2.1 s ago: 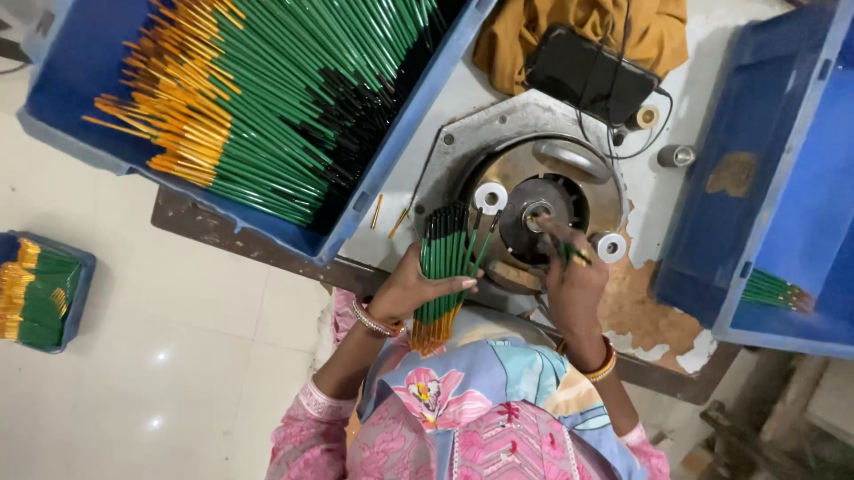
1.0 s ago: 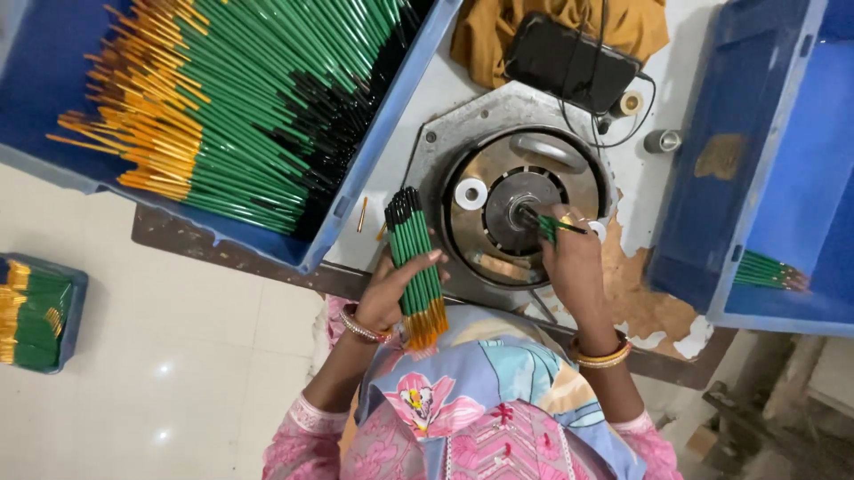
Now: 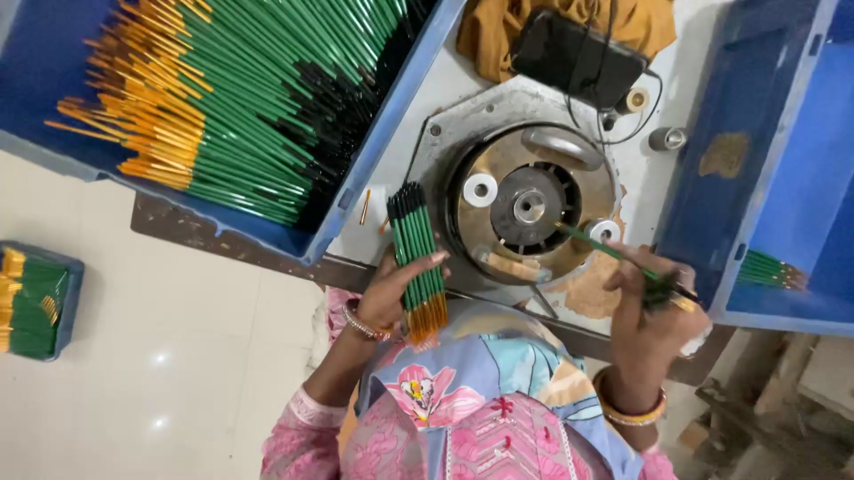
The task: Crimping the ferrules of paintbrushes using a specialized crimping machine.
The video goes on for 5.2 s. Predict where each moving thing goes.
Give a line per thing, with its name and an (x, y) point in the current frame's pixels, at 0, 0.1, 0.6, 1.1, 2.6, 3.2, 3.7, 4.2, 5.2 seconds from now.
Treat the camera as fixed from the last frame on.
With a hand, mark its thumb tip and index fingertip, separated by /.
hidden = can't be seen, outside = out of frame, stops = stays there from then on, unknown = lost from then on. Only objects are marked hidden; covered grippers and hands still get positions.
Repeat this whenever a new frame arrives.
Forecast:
large bundle of green paintbrushes: (419, 261) (418, 253) (425, 266) (436, 275) (446, 273) (421, 264) (428, 270) (418, 271) (431, 276)
small bunch of green paintbrushes: (659, 287) (564, 228) (550, 230) (559, 278) (526, 278) (549, 226) (570, 248) (667, 281) (621, 270)
left hand: (434, 257)/(433, 236) (437, 258)/(437, 240) (443, 268)/(444, 251) (462, 288)/(465, 259) (465, 294)/(467, 261) (442, 253)/(441, 243) (456, 280)/(453, 259) (436, 260)/(435, 239) (461, 290)/(456, 272)
right hand: (618, 249)/(616, 246) (573, 244)/(581, 227) (546, 240)/(538, 212) (539, 277)/(542, 260) (507, 284)/(516, 268) (547, 238)/(553, 213) (538, 254)/(543, 237) (617, 243)/(621, 240) (573, 243)/(578, 240)

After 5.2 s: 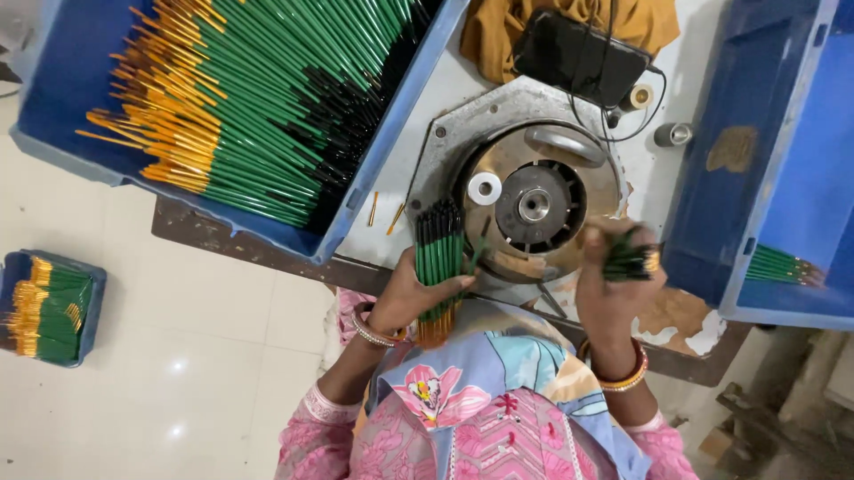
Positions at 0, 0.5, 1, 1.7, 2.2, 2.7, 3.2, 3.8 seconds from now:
large bundle of green paintbrushes: (438, 269) (431, 264) (428, 269) (458, 269) (453, 273) (453, 270) (443, 269) (372, 224)
small bunch of green paintbrushes: (624, 259) (673, 275) (551, 229) (563, 248) (553, 258) (546, 253) (578, 239) (764, 250)
left hand: (467, 283)/(463, 266) (450, 252)/(451, 239) (450, 260)/(450, 248) (479, 284)/(481, 268) (479, 294)/(479, 266) (483, 300)/(481, 267) (466, 288)/(465, 257) (394, 224)/(379, 179)
right hand: (577, 233)/(581, 230) (625, 238)/(631, 239) (550, 237)/(554, 214) (537, 248)/(535, 258) (539, 234)/(527, 226) (545, 228)/(526, 218) (574, 229)/(565, 219) (721, 264)/(739, 256)

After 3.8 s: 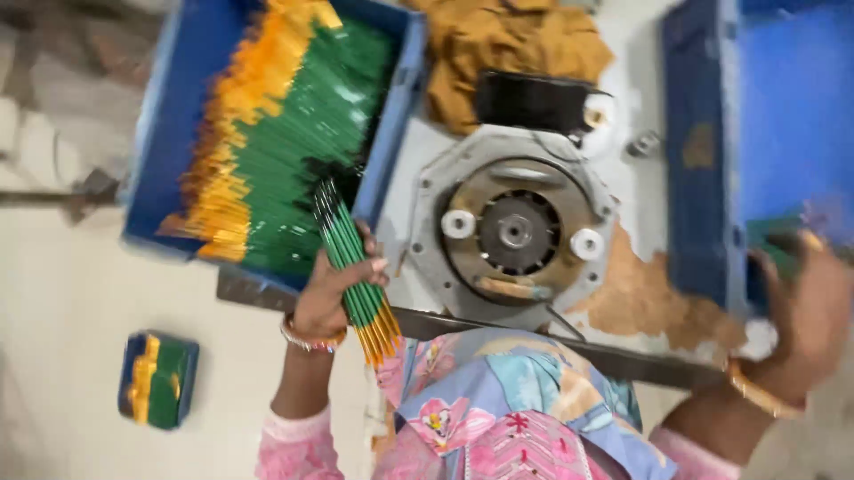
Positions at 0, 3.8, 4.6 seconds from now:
large bundle of green paintbrushes: (355, 271) hidden (453, 299)
left hand: (373, 268)/(358, 233) (631, 343)/(671, 352) (472, 285)/(462, 249)
right hand: (739, 262)/(756, 250) (423, 211)/(425, 181) (508, 243)/(520, 238)

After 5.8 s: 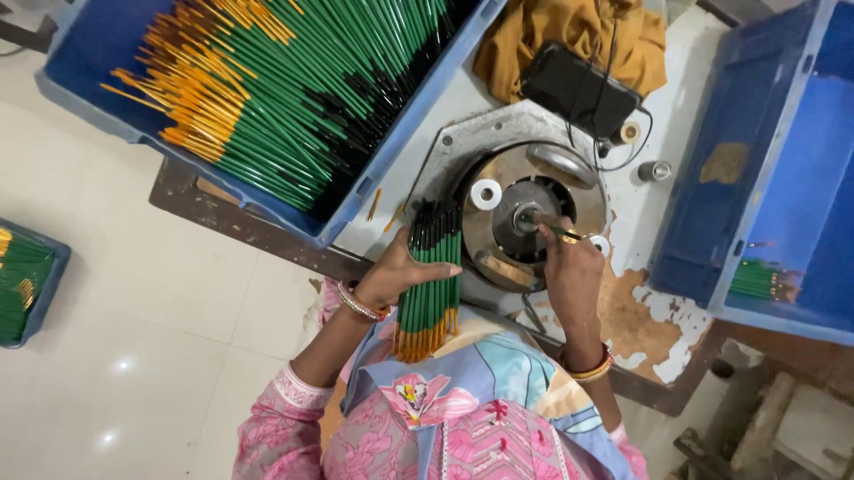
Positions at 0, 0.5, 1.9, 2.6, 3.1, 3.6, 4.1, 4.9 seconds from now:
large bundle of green paintbrushes: (431, 280) (464, 283) (445, 287) (423, 288) (430, 285) (433, 277) (447, 264) (427, 225)
small bunch of green paintbrushes: (552, 231) (541, 276) (544, 274) (550, 243) (544, 235) (536, 224) (508, 257) (520, 212)
left hand: (453, 266)/(445, 226) (487, 300)/(493, 249) (475, 290)/(472, 252) (444, 264)/(448, 250) (452, 271)/(452, 242) (461, 269)/(463, 234) (468, 262)/(465, 220) (443, 223)/(413, 196)
right hand: (544, 225)/(542, 218) (526, 279)/(532, 265) (549, 252)/(543, 238) (552, 245)/(556, 228) (540, 242)/(543, 230) (535, 237)/(538, 217) (486, 267)/(500, 255) (529, 223)/(534, 205)

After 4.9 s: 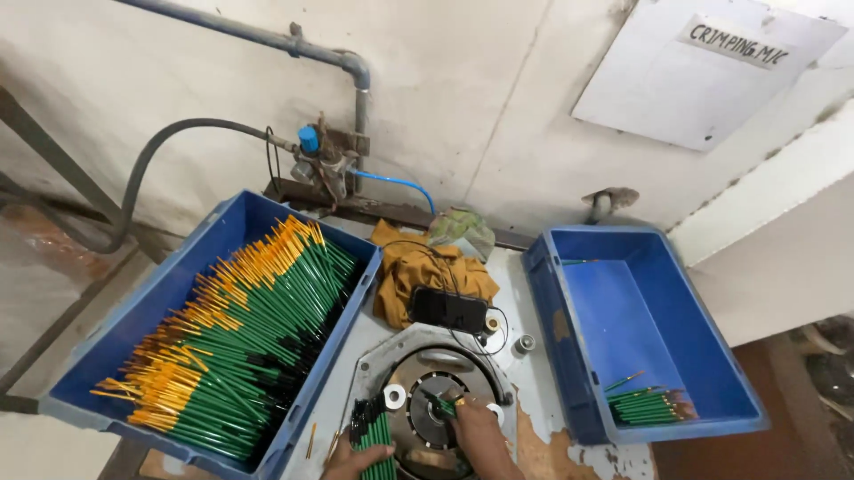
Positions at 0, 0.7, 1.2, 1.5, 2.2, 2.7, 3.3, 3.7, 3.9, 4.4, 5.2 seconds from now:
large bundle of green paintbrushes: (374, 451) (401, 443) (365, 445) (367, 459) (375, 462) (377, 469) (354, 463) (367, 471) (372, 478) (391, 471) outside
small bunch of green paintbrushes: (446, 407) (442, 415) (507, 395) (446, 396) (448, 401) (468, 402) (507, 410) (444, 400) (443, 404) (429, 436) (441, 411)
left hand: (386, 442)/(357, 427) (416, 463)/(413, 421) (382, 429)/(374, 410) (381, 438)/(362, 428) (393, 450)/(382, 417) (393, 454)/(379, 422) (364, 431)/(353, 416) (379, 450)/(372, 428) (386, 456)/(373, 426) (413, 469)/(400, 430) (378, 453)/(368, 431)
right hand: (456, 414)/(454, 396) (420, 447)/(427, 422) (486, 394)/(489, 400) (456, 408)/(455, 389) (451, 406)/(448, 390) (450, 407)/(457, 406) (482, 398)/(483, 395) (453, 413)/(453, 387) (448, 420)/(447, 407) (420, 451)/(425, 434) (451, 418)/(449, 398)

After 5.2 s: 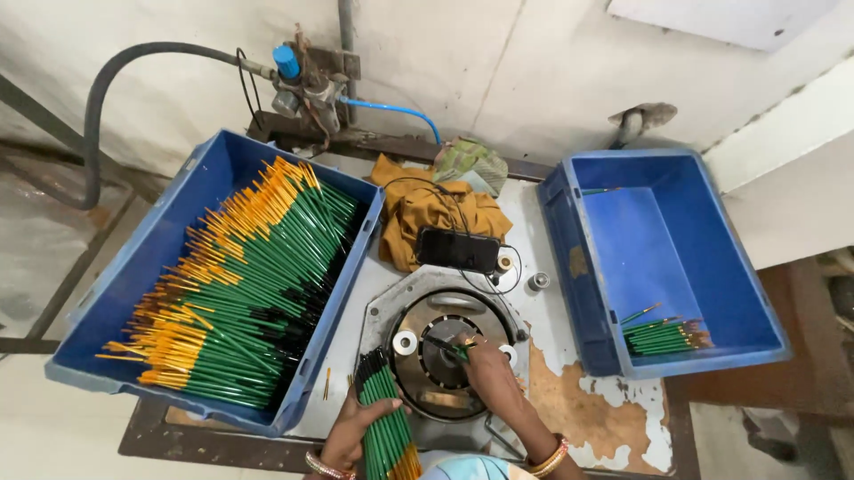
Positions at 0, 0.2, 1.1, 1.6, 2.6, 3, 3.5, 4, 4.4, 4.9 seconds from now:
small bunch of green paintbrushes: (456, 352) (458, 345) (496, 341) (463, 350) (468, 365) (505, 346) (465, 354) (477, 355) (490, 361) (461, 349)
left hand: (396, 395)/(385, 373) (403, 401)/(388, 367) (414, 391)/(397, 362) (391, 391)/(387, 375) (419, 408)/(402, 371) (408, 394)/(392, 370) (386, 393)/(386, 386) (401, 400)/(386, 368) (413, 402)/(402, 369) (397, 398)/(385, 378)
right hand: (467, 359)/(464, 340) (468, 361)/(465, 345) (466, 367)/(478, 358) (472, 356)/(467, 330) (444, 388)/(450, 375) (475, 370)/(483, 363) (467, 365)/(467, 338) (472, 368)/(467, 342) (460, 380)/(462, 366) (467, 365)/(468, 337)

